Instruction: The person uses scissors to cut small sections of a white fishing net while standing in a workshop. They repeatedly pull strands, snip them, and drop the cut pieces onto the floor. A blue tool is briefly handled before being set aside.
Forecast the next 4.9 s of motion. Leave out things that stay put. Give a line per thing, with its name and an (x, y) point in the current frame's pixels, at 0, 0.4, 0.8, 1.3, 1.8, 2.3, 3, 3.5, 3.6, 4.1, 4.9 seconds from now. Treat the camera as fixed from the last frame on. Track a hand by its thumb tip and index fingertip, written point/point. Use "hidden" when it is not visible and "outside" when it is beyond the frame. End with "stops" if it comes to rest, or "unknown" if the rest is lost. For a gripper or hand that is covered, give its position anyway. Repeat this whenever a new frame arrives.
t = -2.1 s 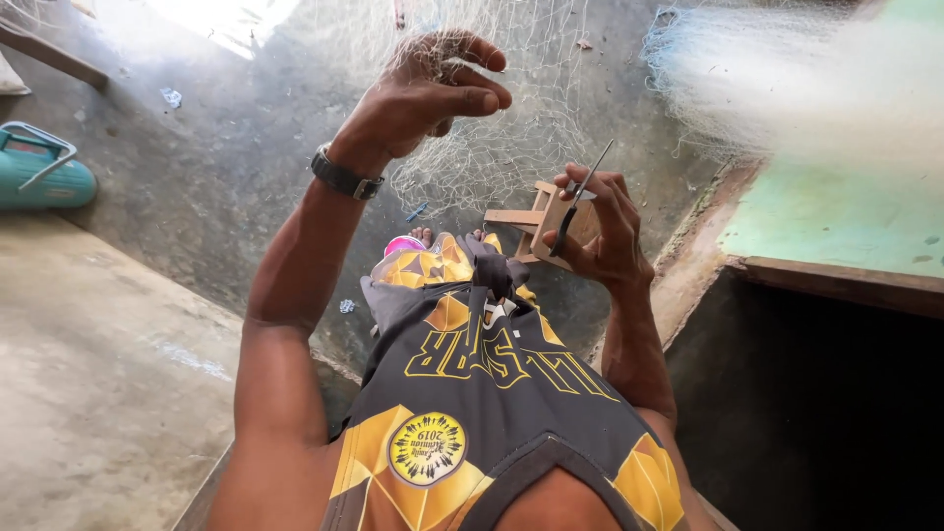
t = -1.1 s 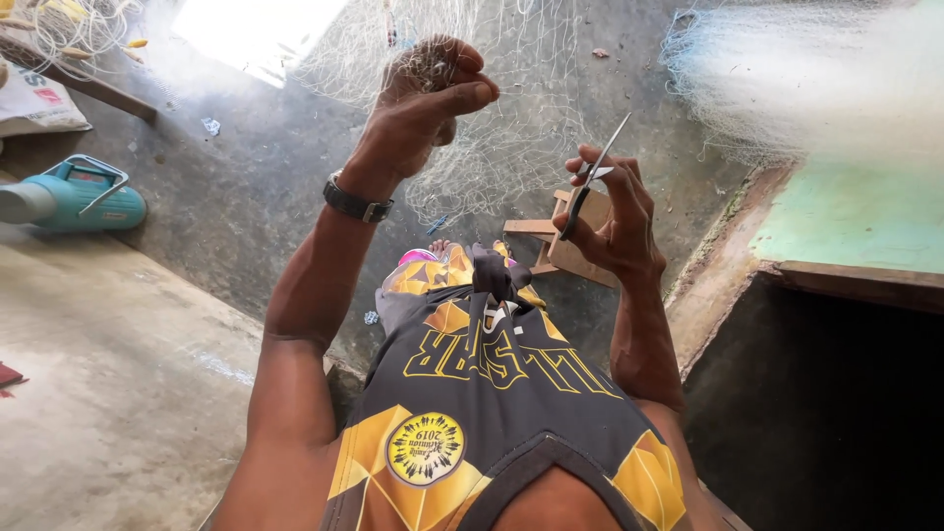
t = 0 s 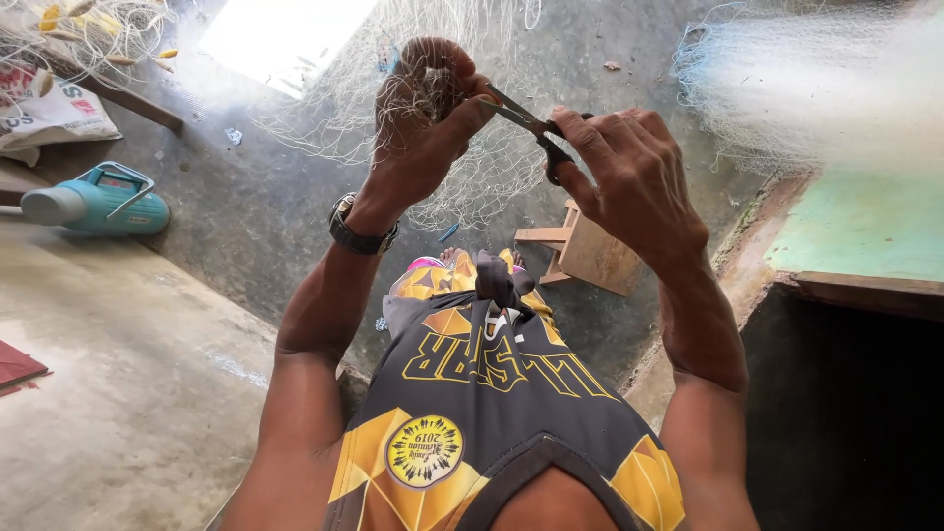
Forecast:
black-handled scissors: (534, 127) (541, 129) (545, 129) (609, 134) (547, 123) (604, 158) (636, 155) (625, 169) (634, 175) (687, 188) (764, 171)
white fishing net with floats: (443, 103) (442, 102) (446, 104) (457, 101) (425, 124) (434, 72) (429, 96) (459, 110) (462, 107) (485, 107) (489, 135)
left hand: (490, 100)/(473, 75) (501, 94)/(485, 91) (503, 96)/(488, 96) (481, 89)/(456, 71) (388, 115)/(378, 90) (449, 79)/(459, 67) (337, 80)/(347, 67) (407, 113)/(417, 107) (425, 119)/(435, 110) (430, 106)/(443, 97) (436, 151)/(449, 146)
right hand: (551, 160)/(556, 114) (554, 160)/(561, 113) (558, 165)/(565, 117) (579, 156)/(617, 108) (531, 177)/(516, 111) (576, 181)/(597, 141) (600, 190)/(626, 138) (594, 195)/(619, 154) (601, 199)/(629, 161) (648, 211)/(686, 169) (731, 193)/(749, 158)

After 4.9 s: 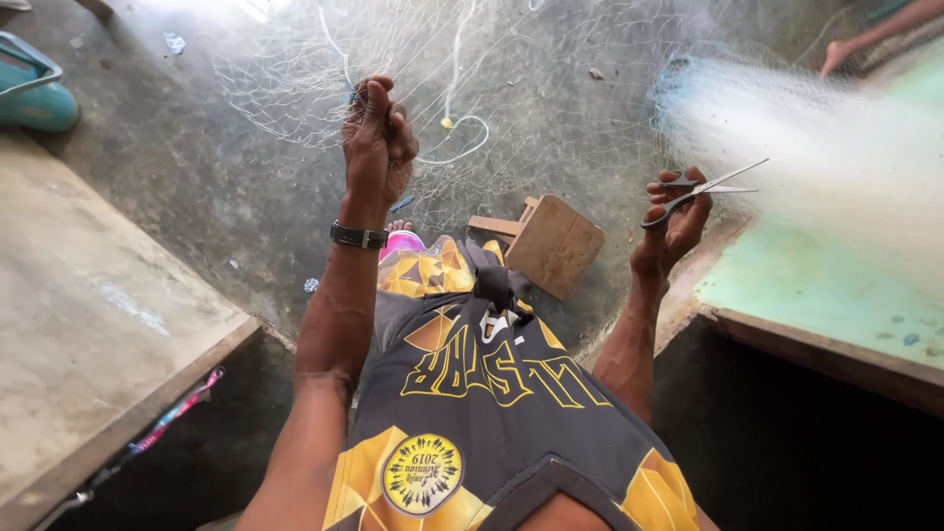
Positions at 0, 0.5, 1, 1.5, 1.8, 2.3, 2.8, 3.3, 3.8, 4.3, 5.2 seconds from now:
black-handled scissors: (696, 189) (757, 208) (748, 243) (766, 262) (764, 258) (741, 260) (732, 255) (748, 243) (775, 204) (789, 183) (591, 216)
white fishing net with floats: (435, 89) (512, 201) (578, 164) (581, 159) (566, 176) (596, 165) (580, 166) (596, 163) (565, 192) (562, 198) (541, 210)
left hand: (373, 91)/(390, 90) (483, 187)/(481, 151) (469, 163)/(485, 171) (507, 164)/(491, 170) (511, 190)/(483, 185) (495, 171)/(470, 179) (498, 168)/(486, 174) (514, 172)/(490, 192) (500, 197)/(485, 219) (497, 205)/(480, 232) (532, 201)/(491, 219)
right hand: (662, 205)/(686, 175) (726, 237)/(737, 180) (718, 273)/(735, 218) (730, 291)/(751, 237) (732, 290)/(744, 236) (707, 291)/(730, 234) (703, 288)/(719, 229) (720, 278)/(732, 216) (769, 237)/(743, 180) (801, 200)/(769, 160) (602, 252)/(604, 209)

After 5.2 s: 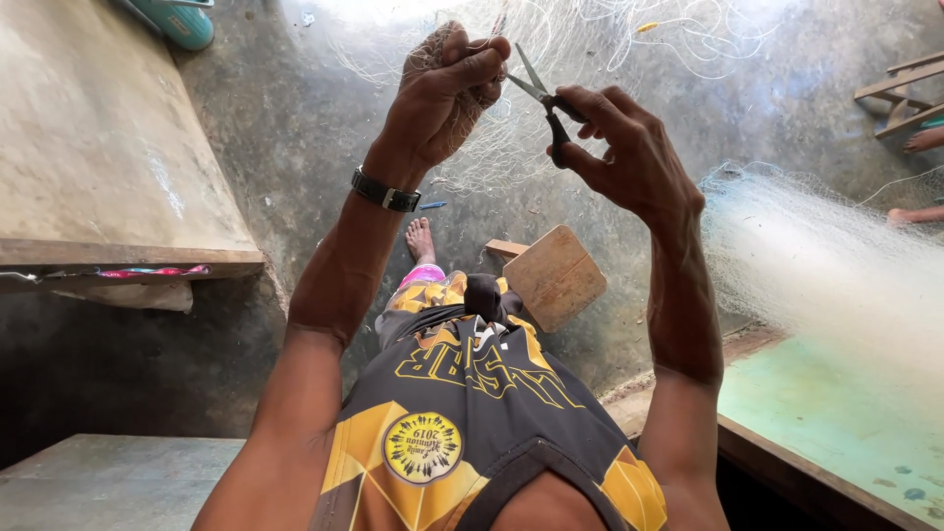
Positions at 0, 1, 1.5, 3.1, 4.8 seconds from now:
black-handled scissors: (546, 100) (522, 81) (509, 68) (541, 292) (567, 273)
white fishing net with floats: (501, 77) (482, 60) (463, 64) (328, 9) (535, 32)
blue netting needle: (432, 205) (432, 205) (432, 205) (432, 205) (565, 238)
left hand: (495, 63)/(454, 64) (476, 55)/(438, 52) (469, 55)/(428, 51) outside outside
right hand: (551, 152)/(557, 92) (525, 131)/(535, 72) (519, 113)/(525, 59) (533, 297)/(542, 300) (547, 245)/(547, 233)

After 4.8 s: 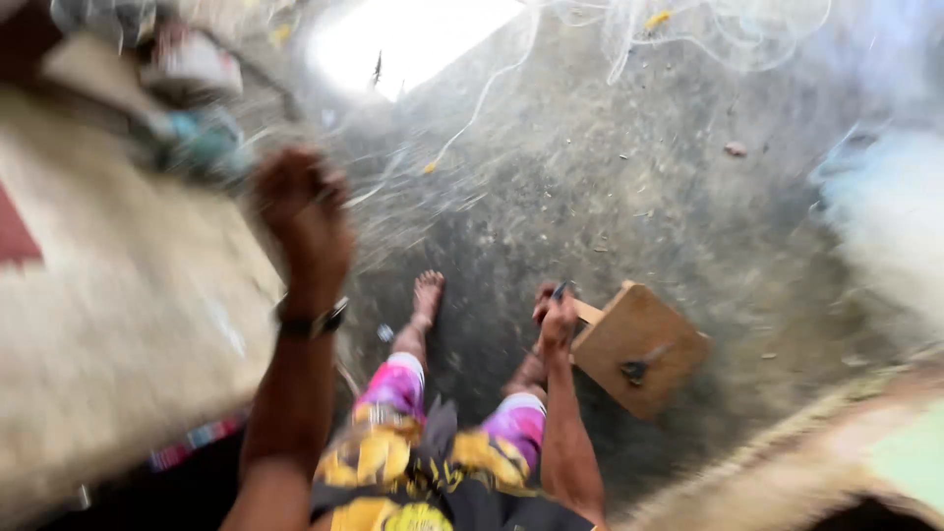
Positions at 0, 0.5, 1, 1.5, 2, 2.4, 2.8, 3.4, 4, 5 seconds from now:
white fishing net with floats: (413, 148) (345, 186) (415, 202) (292, 201) (193, 201) (90, 224) (93, 251) (91, 279) (82, 264) (135, 232)
blue netting needle: (559, 292) (483, 240) (578, 393) (452, 307) (335, 258) (469, 264) (283, 236) (302, 212) (427, 213) (456, 145)
left hand: (265, 165)/(286, 166) (343, 201)/(352, 222) (434, 249)/(533, 230) (314, 207)/(323, 192) (131, 177)/(180, 175) (49, 226)/(49, 226) (55, 229)/(18, 254) (112, 254)/(71, 271) (96, 229)/(47, 245) (203, 237)/(160, 233)
right hand: (540, 307)/(537, 294) (424, 270)/(421, 185) (502, 348)/(520, 346) (415, 281)/(423, 278) (284, 246)/(286, 222) (409, 287)/(396, 222) (193, 264)/(198, 215) (235, 230)/(200, 186) (392, 223)/(374, 269) (430, 160)/(446, 108)

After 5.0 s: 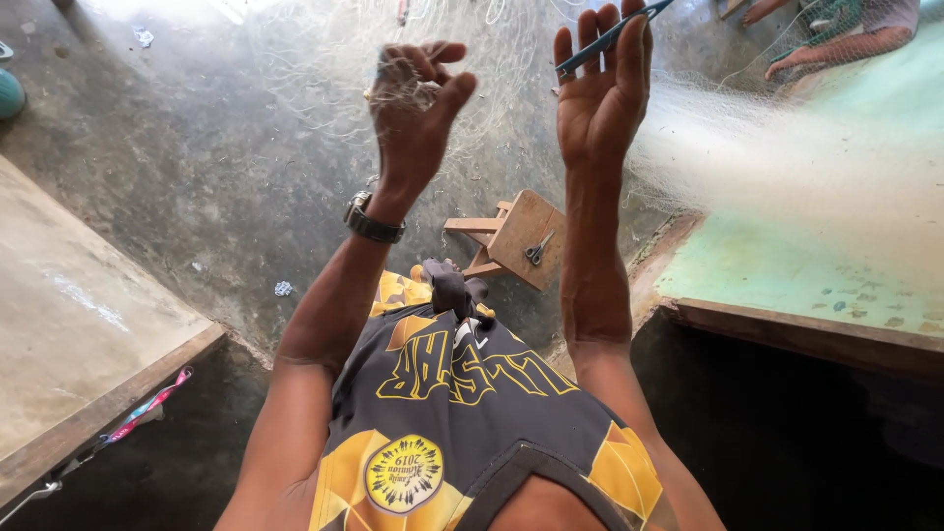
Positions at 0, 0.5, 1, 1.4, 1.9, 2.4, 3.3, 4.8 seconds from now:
white fishing net with floats: (413, 74) (422, 63) (418, 58) (433, 60) (416, 54) (390, 63) hidden hidden
blue netting needle: (611, 37) (559, 26) (545, 35) (561, 57) (545, 57) (540, 115) (523, 141) (503, 154)
left hand: (470, 79)/(440, 73) (528, 63)/(512, 56) (510, 63)/(503, 68) (495, 60)/(464, 63) (490, 46)/(481, 52) (449, 43)/(450, 49) unknown
right hand: (636, 30)/(631, 8) (556, 37)/(559, 13) (525, 65)/(545, 20) (544, 73)/(562, 32) (533, 84)/(550, 38) (540, 140)/(539, 94) (516, 153)/(515, 121) (515, 168)/(502, 140)

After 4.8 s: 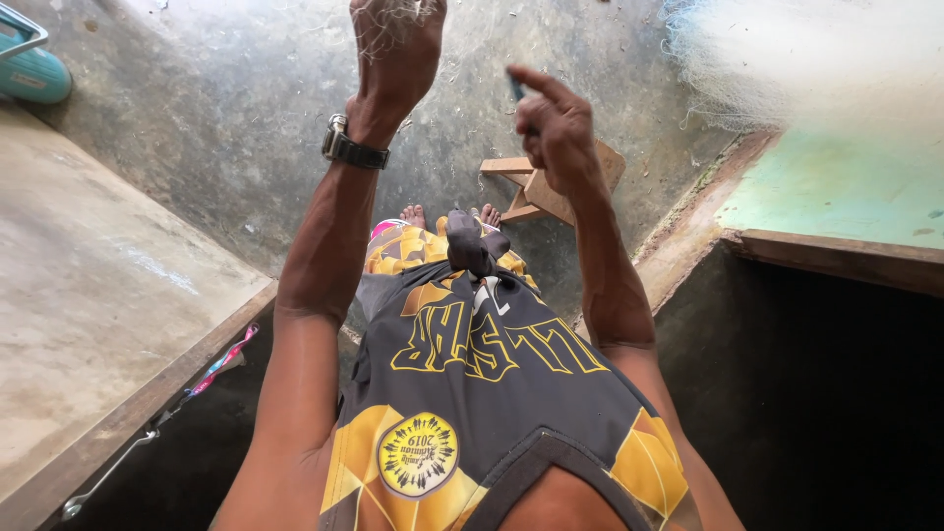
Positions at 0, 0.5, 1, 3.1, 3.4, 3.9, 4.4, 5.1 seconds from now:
white fishing net with floats: hidden hidden (372, 25) outside outside outside (259, 15) outside
blue netting needle: (518, 89) (539, 92) (612, 71) (848, 78) outside outside outside outside
right hand: (532, 104)/(516, 71) (534, 108)/(536, 64) (611, 61)/(604, 54) (913, 97)/(916, 69) outside outside outside outside

